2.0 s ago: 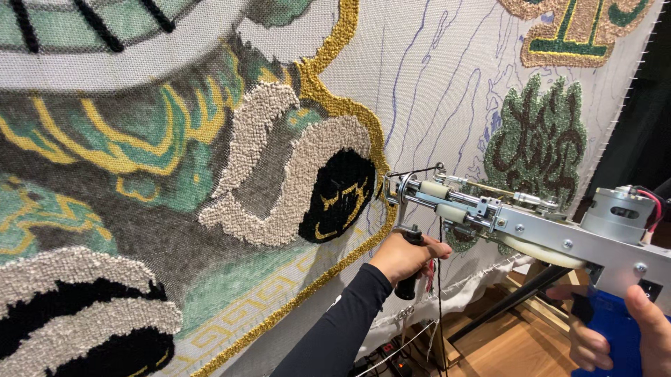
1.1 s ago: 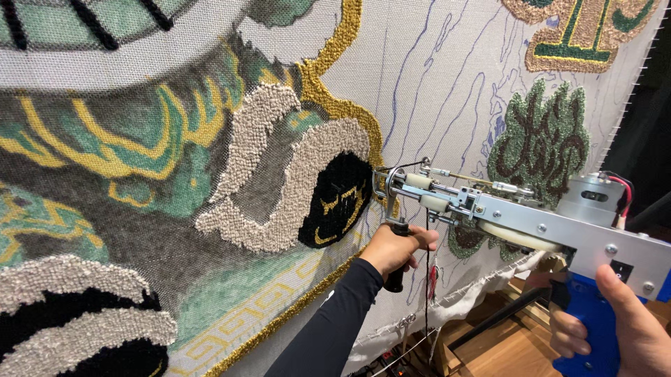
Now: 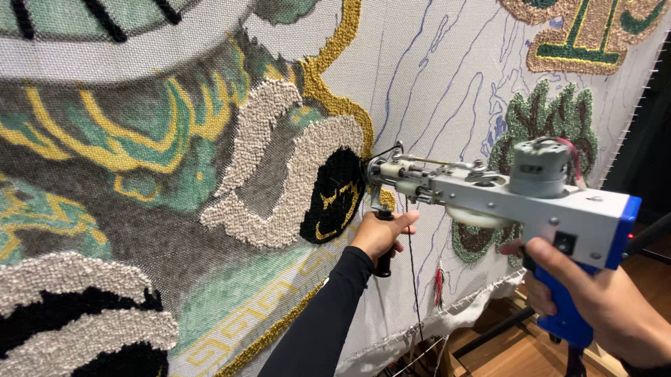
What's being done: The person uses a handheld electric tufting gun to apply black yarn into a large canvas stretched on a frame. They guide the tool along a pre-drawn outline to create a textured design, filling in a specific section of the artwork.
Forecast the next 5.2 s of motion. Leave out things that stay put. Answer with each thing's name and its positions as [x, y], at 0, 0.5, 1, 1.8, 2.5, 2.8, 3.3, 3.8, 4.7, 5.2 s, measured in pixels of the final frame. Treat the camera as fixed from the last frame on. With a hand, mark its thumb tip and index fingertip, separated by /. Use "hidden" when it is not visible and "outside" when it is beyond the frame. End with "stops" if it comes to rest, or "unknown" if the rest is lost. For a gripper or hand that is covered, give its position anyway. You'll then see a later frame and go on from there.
silver and blue tufting gun: [501, 201] [485, 212] [488, 213] [529, 225] [571, 259] [554, 263] [537, 263] [520, 259] [472, 258] [470, 233]
left hand: [415, 215]/[409, 226] [393, 202]/[388, 220] [392, 206]/[388, 222] [433, 222]/[437, 220] [457, 265]/[459, 264] [438, 265]/[441, 269] [425, 268]/[426, 273] [418, 265]/[417, 274] [380, 247]/[382, 248] [388, 242]/[393, 247]
right hand: [530, 246]/[517, 254] [504, 267]/[527, 278] [506, 256]/[510, 258] [592, 280]/[542, 271] [649, 315]/[578, 313] [619, 313]/[558, 317] [602, 311]/[544, 316] [582, 305]/[535, 313] [491, 308]/[490, 286] [505, 274]/[491, 286]

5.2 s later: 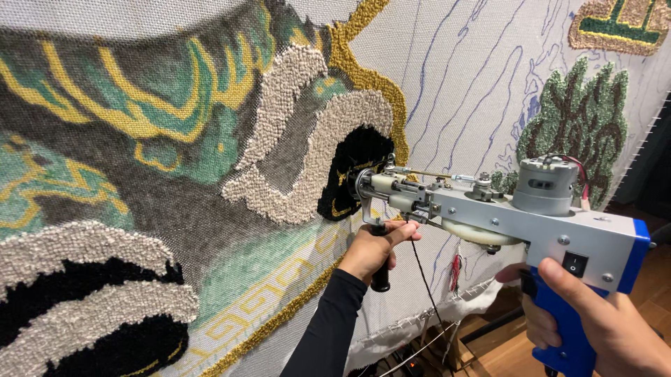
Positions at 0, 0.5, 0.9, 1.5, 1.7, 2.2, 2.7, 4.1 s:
silver and blue tufting gun: [501, 220] [493, 218] [495, 213] [495, 211] [498, 210] [537, 223] [611, 242] [549, 249]
left hand: [411, 226]/[415, 232] [398, 216]/[401, 223] [397, 212]/[402, 218] [397, 206]/[401, 209] [399, 206]/[404, 212] [426, 228]/[418, 210] [481, 246]/[469, 250] [437, 247]/[433, 249]
right hand: [540, 265]/[520, 277] [519, 264]/[514, 284] [518, 257]/[513, 272] [518, 255]/[514, 273] [522, 254]/[515, 273] [593, 271]/[541, 276] outside/[590, 293] [616, 297]/[545, 300]

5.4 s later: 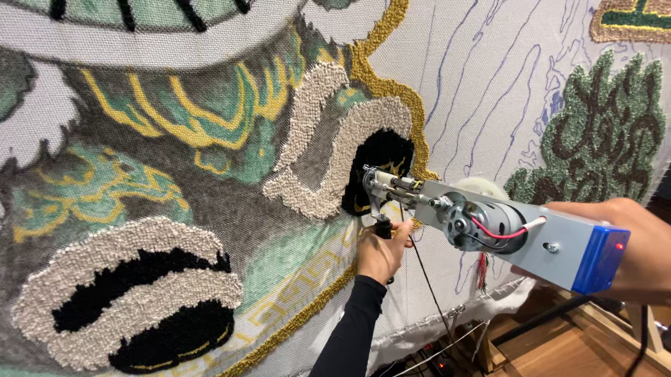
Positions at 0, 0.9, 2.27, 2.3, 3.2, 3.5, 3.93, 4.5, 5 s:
silver and blue tufting gun: [493, 222] [488, 218] [484, 219] [484, 219] [582, 236] [623, 254] [597, 253] [567, 238] [565, 235]
left hand: [409, 224]/[406, 231] [404, 221]/[401, 223] [397, 220]/[392, 225] [397, 221]/[393, 225] [455, 252]/[459, 258] [491, 254]/[484, 261] [474, 246]/[469, 259] [449, 240]/[443, 252] [448, 237]/[443, 251]
right hand: [526, 277]/[513, 229] [532, 279]/[517, 225] [509, 281]/[525, 257] [509, 280]/[526, 257] [651, 295]/[606, 276] outside/[609, 293] [661, 300]/[598, 294] [631, 285]/[578, 285] [627, 281]/[577, 279]

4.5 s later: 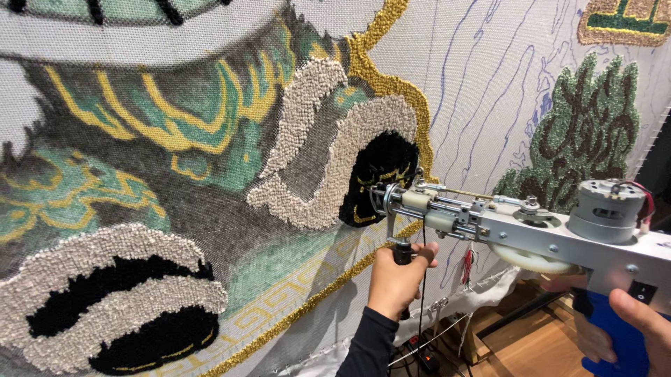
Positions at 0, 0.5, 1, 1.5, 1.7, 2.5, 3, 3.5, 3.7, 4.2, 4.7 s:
silver and blue tufting gun: [550, 243] [549, 239] [542, 238] [507, 223] [490, 225] [486, 214] [487, 213] [512, 227] [557, 240] [624, 260] [583, 258]
left hand: [433, 244]/[427, 256] [431, 241]/[426, 255] [430, 240]/[423, 253] [410, 222]/[406, 238] [409, 220]/[400, 233] [402, 215]/[398, 218] [402, 219]/[399, 221] [414, 222]/[413, 220] [447, 242]/[452, 242] [495, 261]/[495, 262] [468, 260]/[468, 264]
right hand: [612, 291]/[561, 288] [609, 286]/[560, 282] [606, 287]/[559, 285] [529, 273]/[536, 253] [520, 284]/[523, 250] [521, 276]/[522, 236] [522, 274]/[531, 242] [535, 286]/[549, 266] [619, 293]/[592, 280] outside/[616, 305] [647, 306]/[589, 305]

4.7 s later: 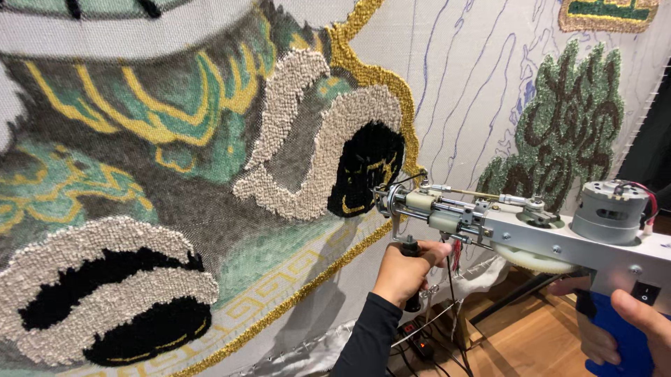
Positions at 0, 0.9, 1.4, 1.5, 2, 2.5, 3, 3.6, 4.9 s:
silver and blue tufting gun: [554, 244] [534, 251] [520, 248] [515, 247] [489, 247] [468, 258] [459, 251] [461, 242] [468, 224]
left hand: [445, 249]/[445, 254] [438, 271]/[435, 274] [430, 271]/[428, 273] [427, 268]/[425, 272] [407, 257]/[406, 262] [390, 241]/[383, 252] [385, 235]/[380, 250] [383, 229]/[378, 247] [389, 215]/[386, 231]
right hand: [613, 288]/[562, 290] [595, 296]/[555, 300] [574, 292]/[540, 297] [566, 291]/[537, 298] [527, 292]/[510, 296] [487, 309]/[487, 295] [473, 295]/[477, 306] [475, 282]/[475, 288] [485, 266]/[481, 279]

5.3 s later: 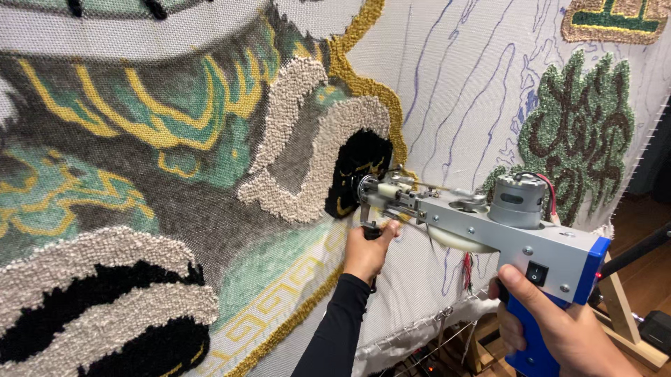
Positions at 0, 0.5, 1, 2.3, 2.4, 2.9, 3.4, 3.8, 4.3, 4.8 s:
silver and blue tufting gun: [482, 230] [487, 225] [492, 221] [589, 236] [591, 238] [637, 231] [578, 240] [558, 239] [545, 239] [516, 251]
left hand: [396, 222]/[394, 239] [397, 220]/[396, 234] [398, 215]/[396, 232] [472, 243]/[446, 239] [477, 244]/[459, 227] [500, 235]/[501, 235] [459, 261]/[466, 266] [448, 257]/[458, 259] [438, 261]/[444, 265] [429, 242]/[429, 243]
right hand: [503, 276]/[504, 292] [512, 267]/[505, 281] [516, 264]/[508, 281] [661, 289]/[587, 295] [660, 289]/[590, 296] outside/[617, 289] [652, 285]/[582, 300] [628, 283]/[566, 297] [613, 281]/[556, 295] [545, 320]/[547, 272]

